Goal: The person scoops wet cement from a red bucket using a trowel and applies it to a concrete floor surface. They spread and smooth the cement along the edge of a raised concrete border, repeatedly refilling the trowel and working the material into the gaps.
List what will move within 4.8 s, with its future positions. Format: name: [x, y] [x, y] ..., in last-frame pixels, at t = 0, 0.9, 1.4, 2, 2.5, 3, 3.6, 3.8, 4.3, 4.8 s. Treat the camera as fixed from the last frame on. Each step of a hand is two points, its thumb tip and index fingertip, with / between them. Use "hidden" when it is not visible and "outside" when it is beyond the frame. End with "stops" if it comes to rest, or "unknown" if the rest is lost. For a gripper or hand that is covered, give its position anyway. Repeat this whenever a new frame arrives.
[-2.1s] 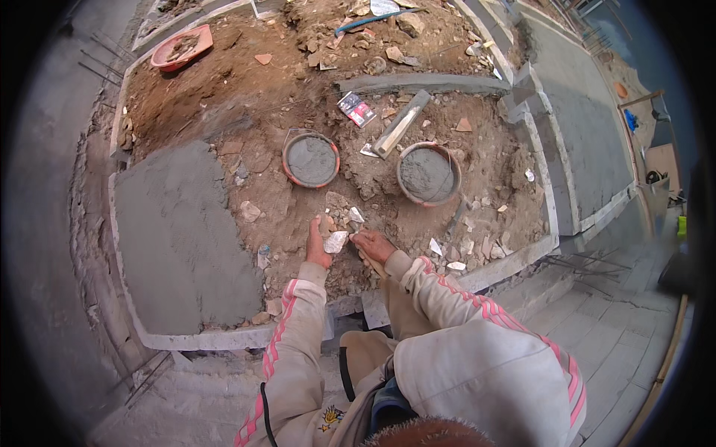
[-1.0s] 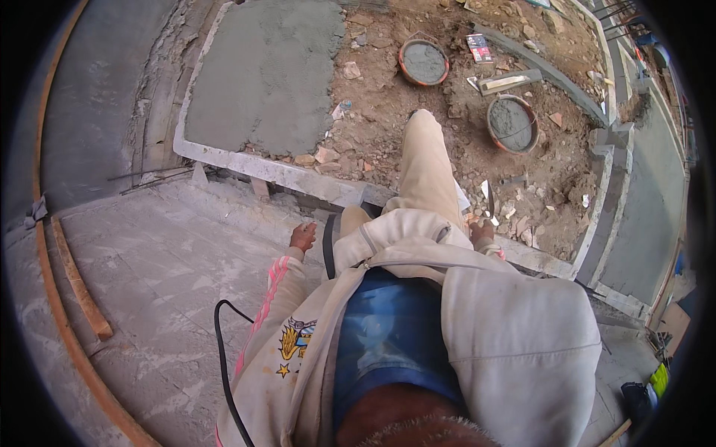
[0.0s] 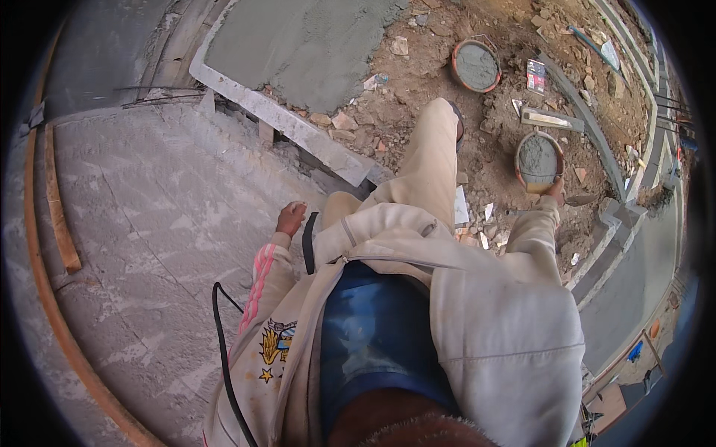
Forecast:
wooden-handled trowel: [563, 199] [579, 172] [605, 103] [356, 63] [347, 68] [375, 21] [415, 22] outside [466, 46] [578, 126]
red plastic bucket: [538, 161] [537, 155] [471, 96] [340, 145] [341, 129] [331, 78] [348, 40] outside [405, 45] [541, 114]
left hand: [305, 203]/[305, 204] [309, 203]/[310, 206] [410, 109]/[421, 115] [333, 162]/[350, 149] [324, 165]/[338, 158] [293, 114]/[297, 111] [301, 53]/[296, 49] [337, 5]/outside [375, 42]/[372, 42] [394, 110]/[391, 104]
right hand: [558, 175]/[553, 184] [575, 155]/[572, 162] [583, 109]/[583, 122] [351, 99]/[363, 101] [344, 89]/[356, 87] [361, 33]/[365, 35] [396, 25]/[400, 30] outside [451, 46]/[451, 51] [559, 120]/[562, 126]

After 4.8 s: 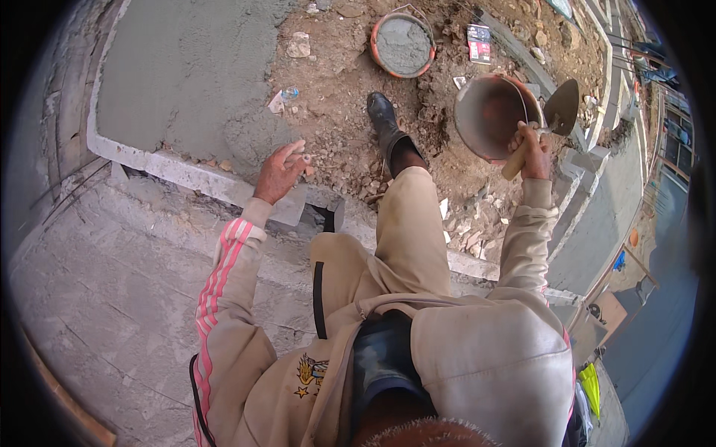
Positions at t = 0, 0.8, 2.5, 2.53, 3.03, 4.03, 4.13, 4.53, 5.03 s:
wooden-handled trowel: [545, 127] [522, 124] [249, 160] [245, 157] [276, 157] [249, 130] [240, 141] [199, 144] [202, 145]
red plastic bucket: [497, 117] [514, 150] hidden hidden hidden hidden hidden hidden hidden
left hand: [305, 159]/[301, 144] [326, 249]/[324, 249] [345, 237]/[336, 239] [345, 236]/[337, 239] stops
right hand: [520, 123]/[524, 127] [509, 142]/[523, 144] [245, 162]/[255, 157] [243, 160]/[253, 153] [285, 155]/[282, 145] [251, 143]/[261, 139] [239, 150]/[249, 149] [200, 149]/[204, 138] [207, 147]/[210, 134]

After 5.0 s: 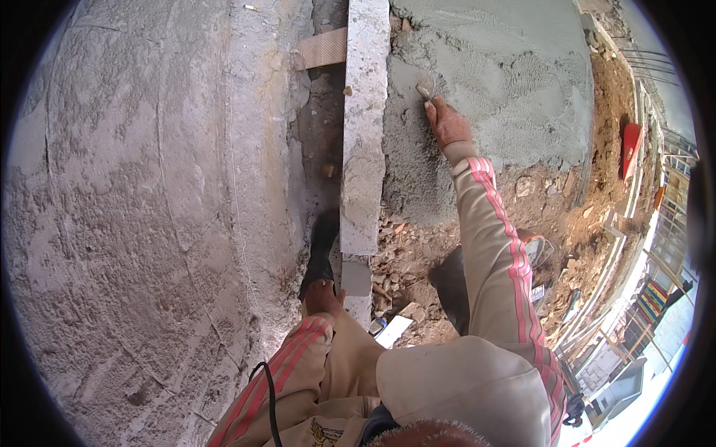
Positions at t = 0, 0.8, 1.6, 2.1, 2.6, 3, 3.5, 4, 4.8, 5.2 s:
wooden-handled trowel: [424, 93] [414, 54] [415, 24] [410, 120] [458, 175] [493, 139] [431, 217] [403, 234] [462, 207] [445, 194]
right hand: [428, 104]/[437, 102] [421, 58]/[416, 67] [419, 28]/[425, 32] [420, 123]/[420, 125] [462, 196]/[470, 190] [493, 145]/[493, 148] [431, 237]/[430, 235] [402, 250]/[408, 248] [454, 219]/[458, 222] [442, 216]/[449, 217]

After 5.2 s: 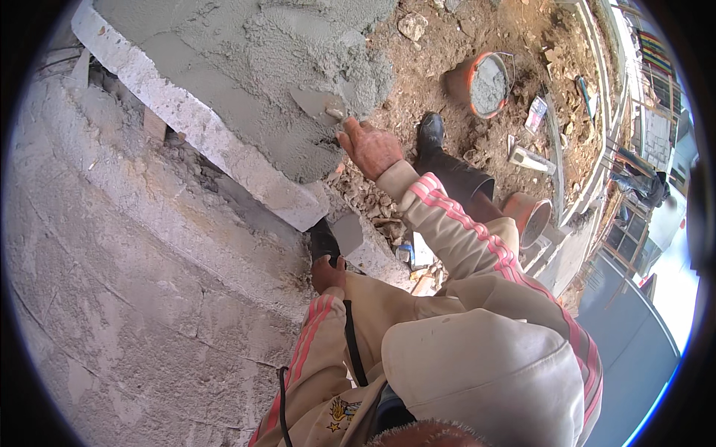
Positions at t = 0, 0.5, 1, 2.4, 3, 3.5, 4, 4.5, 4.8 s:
wooden-handled trowel: [332, 113] [392, 54] [355, 125] [341, 46] [266, 75] [405, 17] [452, 71] [500, 122] [497, 117]
left hand: [342, 258]/[329, 257] [344, 260]/[331, 258] [343, 259]/[329, 256] [345, 258]/[331, 256] [345, 257]/[331, 255] [345, 257]/[331, 256] [320, 269]/[307, 267] [303, 273]/[294, 269] [320, 277]/[310, 273]
right hand: [347, 134]/[359, 126] [397, 62]/[403, 65] [366, 134]/[366, 141] [347, 61]/[358, 56] [279, 87]/[291, 75] [402, 22]/[408, 25] [450, 88]/[457, 86] [490, 134]/[487, 135] [489, 126]/[489, 131]

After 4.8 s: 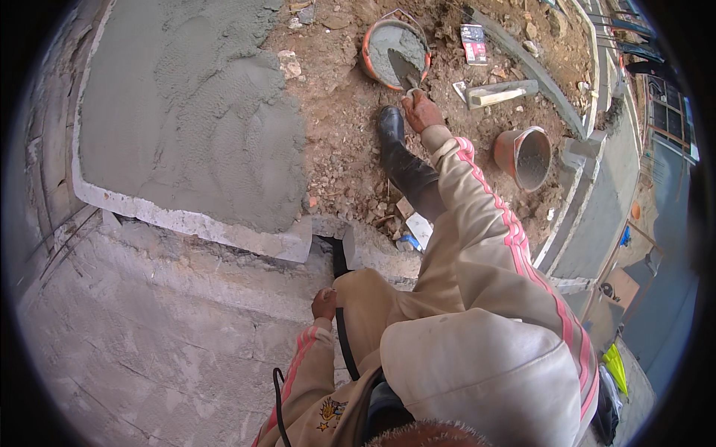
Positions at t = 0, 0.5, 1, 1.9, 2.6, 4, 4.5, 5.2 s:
wooden-handled trowel: [409, 83] [401, 74] [393, 75] [376, 173] [343, 178] [391, 64] [379, 173] [335, 222]
left hand: [335, 291]/[330, 289] [345, 296]/[340, 295] [340, 294]/[334, 295] [357, 287]/[346, 282] [360, 287]/[348, 281] [363, 288]/[352, 283] [357, 284]/[344, 280] [344, 288]/[334, 285]
right hand: [404, 99]/[414, 99] [395, 81]/[400, 82] [391, 71]/[390, 80] [375, 180]/[370, 180] [321, 193]/[329, 185] [391, 64]/[388, 69] [380, 180]/[376, 180] [329, 229]/[330, 231]

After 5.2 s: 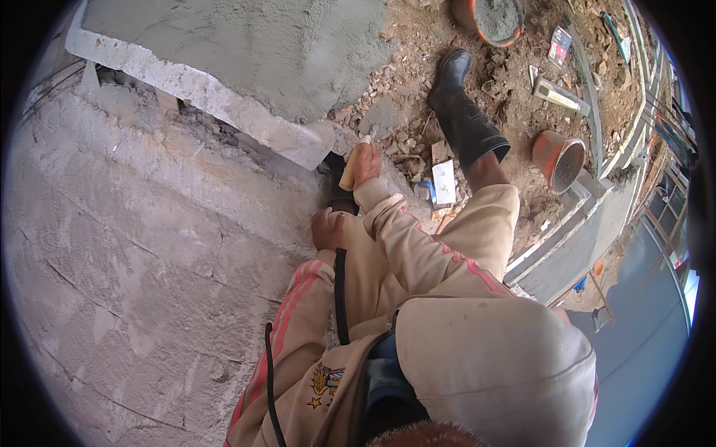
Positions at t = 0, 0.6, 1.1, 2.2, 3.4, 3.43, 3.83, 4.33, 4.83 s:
wooden-handled trowel: [367, 137] [342, 117] [373, 80] [531, 52] [497, 62] [493, 69] [429, 134] [353, 106] [356, 92]
left hand: [341, 218]/[329, 211] [354, 225]/[341, 214] [359, 221]/[344, 210] [359, 219]/[346, 208] [365, 213]/[348, 203] stops
right hand: [359, 142]/[356, 146] [346, 123]/[334, 127] [380, 82]/[367, 87] [531, 56]/[534, 60] [497, 75]/[501, 62] [494, 83]/[496, 68] [440, 135]/[426, 125] [360, 101]/[361, 93] [379, 96]/[369, 93]

